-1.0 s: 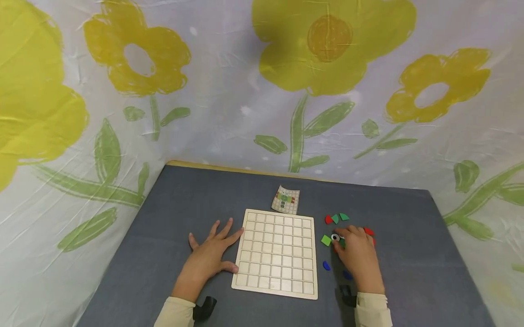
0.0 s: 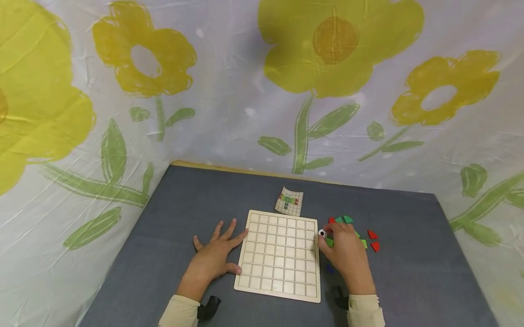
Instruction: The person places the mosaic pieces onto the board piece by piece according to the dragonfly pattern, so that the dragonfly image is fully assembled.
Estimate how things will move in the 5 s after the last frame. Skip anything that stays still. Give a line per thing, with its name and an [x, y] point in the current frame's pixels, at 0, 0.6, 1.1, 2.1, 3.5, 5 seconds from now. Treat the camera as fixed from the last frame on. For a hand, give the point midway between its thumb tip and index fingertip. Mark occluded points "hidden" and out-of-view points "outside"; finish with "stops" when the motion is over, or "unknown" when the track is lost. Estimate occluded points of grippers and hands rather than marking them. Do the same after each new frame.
white round eye piece: [322, 233] [286, 231] [276, 228] stops
white round eye piece: [347, 238] [347, 238] [347, 238] [347, 238] hidden [337, 231]
right hand: [315, 232] [280, 230] [271, 227] [265, 229] [325, 228] [330, 230]

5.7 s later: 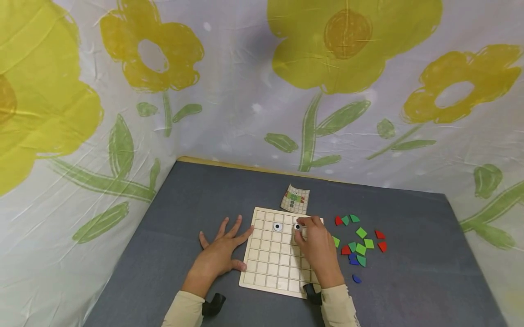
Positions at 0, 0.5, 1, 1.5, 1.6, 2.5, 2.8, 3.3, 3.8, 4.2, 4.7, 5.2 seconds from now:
white round eye piece: [297, 227] [288, 228] stops
dark green quarter-circle piece: [355, 218] [355, 218] [355, 218] [355, 218] [355, 218] [355, 218] [355, 218] [355, 218] [354, 218] [352, 218] [337, 214] [297, 223]
right hand: [290, 225] [282, 226] [280, 227] [278, 227] [278, 227] [280, 226] [299, 221] [339, 216] [348, 218] [346, 219] [331, 214] [292, 223]

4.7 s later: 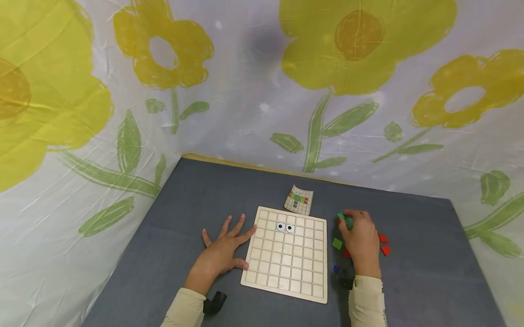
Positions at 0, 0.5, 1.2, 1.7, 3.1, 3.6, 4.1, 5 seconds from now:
dark green quarter-circle piece: [341, 216] [301, 223] [280, 236] stops
right hand: [335, 216] [295, 223] [274, 237] [272, 238] [282, 235] [317, 234] [342, 241] [345, 244]

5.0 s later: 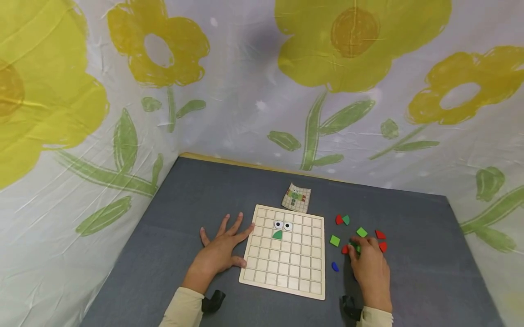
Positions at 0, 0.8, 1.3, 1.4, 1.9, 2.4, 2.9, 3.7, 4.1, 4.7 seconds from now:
dark green quarter-circle piece: hidden [352, 244] [352, 241] [352, 241] [340, 234] [295, 233] [285, 234] stops
right hand: [342, 241] [342, 239] [340, 236] [341, 236] [327, 231] [286, 230] [278, 230] [277, 230] [276, 235] [278, 236]

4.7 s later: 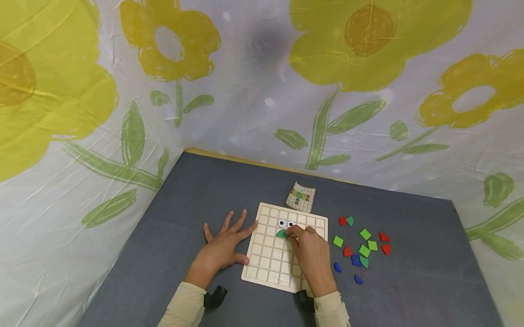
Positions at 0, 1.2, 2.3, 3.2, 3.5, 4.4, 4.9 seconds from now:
dark green quarter-circle piece: [364, 262] [364, 262] [364, 262] [364, 260] [363, 260] [360, 260] [338, 252]
right hand: [281, 235] [312, 230] [357, 257] [357, 261] [356, 262] [353, 262] [331, 253]

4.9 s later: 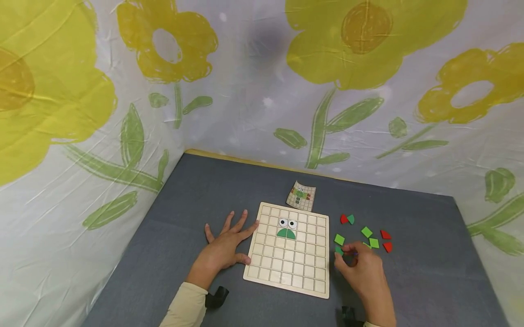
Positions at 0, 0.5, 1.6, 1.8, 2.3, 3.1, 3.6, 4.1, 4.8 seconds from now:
dark green quarter-circle piece: [339, 250] [310, 247] [280, 243] stops
right hand: [332, 251] [304, 248] [274, 244] [274, 245] [274, 243] [275, 243] [275, 242] [275, 242] [301, 231]

